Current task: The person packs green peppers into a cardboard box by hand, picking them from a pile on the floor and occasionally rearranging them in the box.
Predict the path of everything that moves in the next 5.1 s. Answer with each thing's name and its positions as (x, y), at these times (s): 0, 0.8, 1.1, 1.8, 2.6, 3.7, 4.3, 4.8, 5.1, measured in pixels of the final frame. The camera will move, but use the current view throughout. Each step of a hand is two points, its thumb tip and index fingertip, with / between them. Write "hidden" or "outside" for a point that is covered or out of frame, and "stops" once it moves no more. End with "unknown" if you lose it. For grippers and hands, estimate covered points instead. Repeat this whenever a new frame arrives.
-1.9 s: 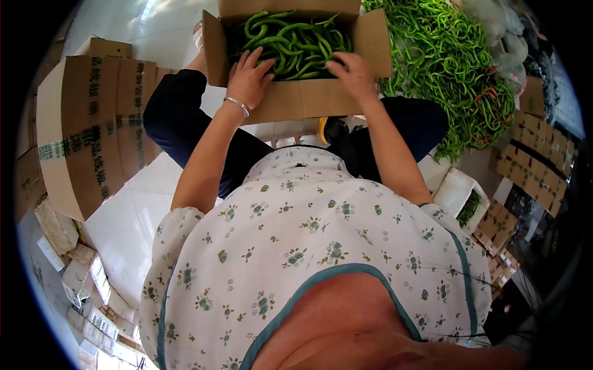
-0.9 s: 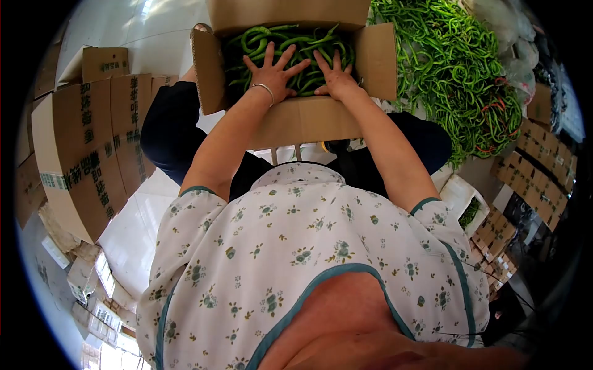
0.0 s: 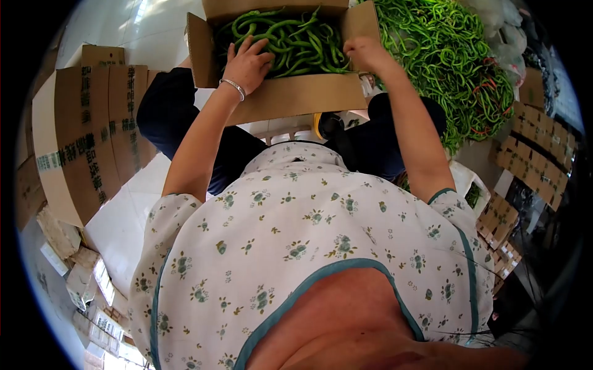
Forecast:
left hand: (266, 65)/(270, 56) (271, 89)/(269, 78) (273, 88)/(271, 75) (207, 57)/(180, 37) (195, 50)/(190, 56) outside (281, 63)/(286, 31) (263, 58)/(264, 22) (256, 64)/(264, 34)
right hand: (349, 52)/(345, 48) (298, 63)/(305, 61) (306, 76)/(306, 62) (384, 54)/(408, 53) (376, 43)/(379, 50) (400, 38)/(404, 32) (315, 70)/(312, 60) (291, 58)/(278, 28) (288, 68)/(278, 34)

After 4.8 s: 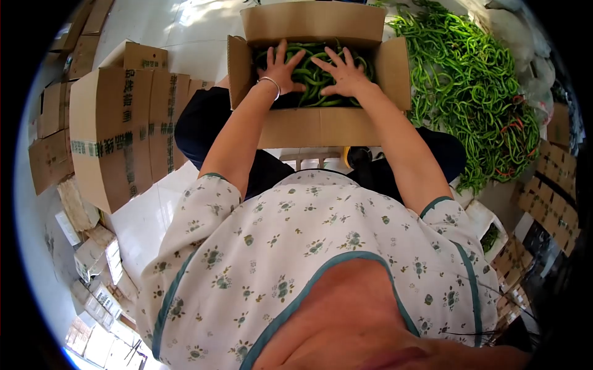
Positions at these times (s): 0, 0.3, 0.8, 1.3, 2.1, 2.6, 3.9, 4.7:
long green pepper: hidden hidden hidden hidden hidden hidden (422, 115) (422, 103)
left hand: (300, 88)/(303, 52) (293, 93)/(302, 63) (291, 86)/(298, 63) (302, 102)/(319, 70) (277, 72)/(265, 43) (243, 74)/(238, 74) (214, 77)/(199, 59) (217, 77)/(205, 59)
right hand: (326, 91)/(316, 60) (323, 100)/(315, 66) (325, 98)/(318, 66) (332, 105)/(326, 67) (468, 111)/(472, 91) (423, 158)/(420, 158) (422, 123)/(421, 121) (417, 115)/(423, 105)

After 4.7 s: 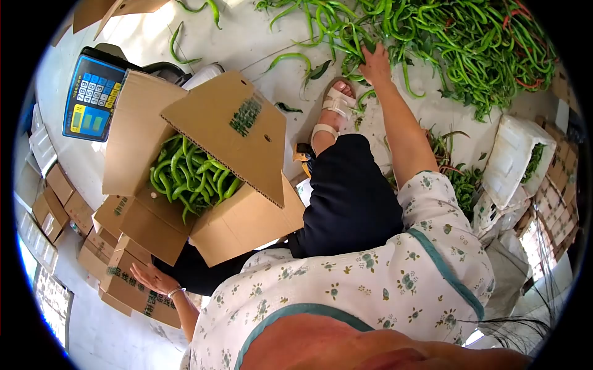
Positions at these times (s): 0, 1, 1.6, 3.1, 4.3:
long green pepper: (359, 44) hidden (115, 202) (152, 209) (352, 329)
left hand: (148, 264)/(134, 263) (148, 247)/(134, 250) (152, 255)/(144, 255) (155, 266)/(143, 265) (313, 358)/(316, 343)
right hand: (362, 67)/(362, 47) (156, 195)/(144, 193) (135, 219)/(121, 191) (139, 213)/(137, 198) (357, 336)/(351, 319)

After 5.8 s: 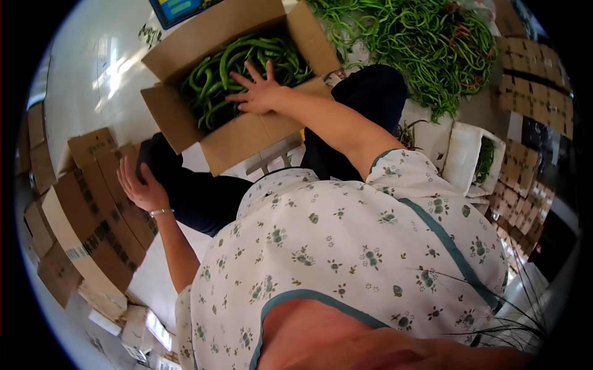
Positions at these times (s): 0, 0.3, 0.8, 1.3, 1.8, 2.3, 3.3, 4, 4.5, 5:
bunch of green peppers: hidden hidden (391, 24) (372, 34) (383, 33) (392, 18) (219, 85) (209, 87) (202, 87) (226, 66)
left hand: (141, 163)/(127, 155) (144, 162)/(129, 154) (147, 142)/(127, 132) (153, 125)/(138, 113) (156, 129)/(143, 118) unknown
right hand: (242, 107)/(230, 98) (270, 65)/(253, 51) (390, 28)/(397, 25) (372, 36)/(379, 37) (389, 38)/(386, 38) (403, 17)/(393, 14) (253, 60)/(252, 49) (239, 85)/(230, 84) (230, 102)/(223, 91) (187, 90)/(185, 82)

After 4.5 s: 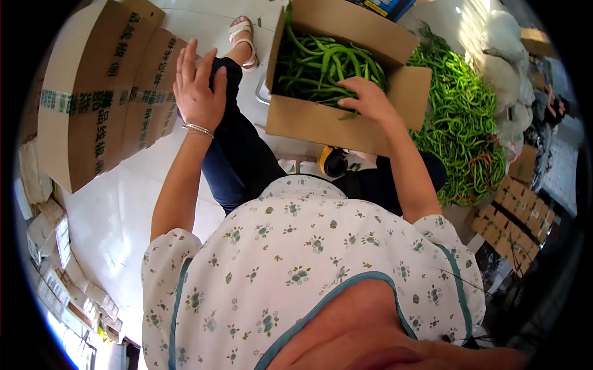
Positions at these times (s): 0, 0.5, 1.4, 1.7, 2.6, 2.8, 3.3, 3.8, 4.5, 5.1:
bunch of green peppers: (332, 63) (339, 61) (336, 69) (339, 67) (319, 64) (319, 64) (319, 64) hidden hidden hidden
left hand: (220, 67)/(216, 49) (216, 67)/(214, 51) (227, 66)/(225, 52) (229, 67)/(226, 54) (225, 69)/(224, 57) (228, 67)/(228, 55) (230, 72)/(229, 58) (365, 108)/(390, 90) (362, 114)/(376, 90) (346, 112)/(360, 91)
right hand: (343, 96)/(344, 82) (302, 49)/(306, 41) (369, 88)/(377, 87) (377, 91)/(384, 89) (335, 82)/(342, 60) (322, 99)/(320, 78) (389, 81)/(393, 68) (453, 174)/(453, 171) (415, 121)/(415, 116) (409, 100)/(414, 97)

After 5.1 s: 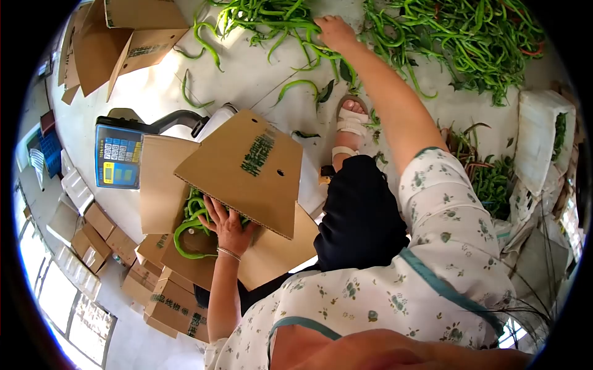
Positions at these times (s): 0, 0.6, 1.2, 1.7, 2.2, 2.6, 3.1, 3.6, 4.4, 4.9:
handful of green peppers: (304, 24) (435, 28) (205, 313) (197, 268) (192, 267) (196, 232) (174, 265) (202, 229) hidden hidden
slender green pepper: hidden hidden hidden (218, 273) (214, 323) (221, 318) (210, 307) (209, 308) (206, 307) (203, 307)
left hand: (254, 223)/(237, 196) (255, 228)/(235, 198) (197, 323)/(189, 304) (191, 273)/(193, 269) (207, 325)/(208, 318) (204, 318)/(203, 317) (196, 310)/(188, 305) stops
right hand: (318, 31)/(316, 20) (439, 9)/(427, 2) (205, 327)/(196, 313) (187, 277)/(187, 266) (180, 273)/(181, 265) (195, 244)/(194, 230) (190, 270)/(176, 260) (208, 233)/(211, 221) (216, 252)/(191, 240) (229, 231)/(212, 231)

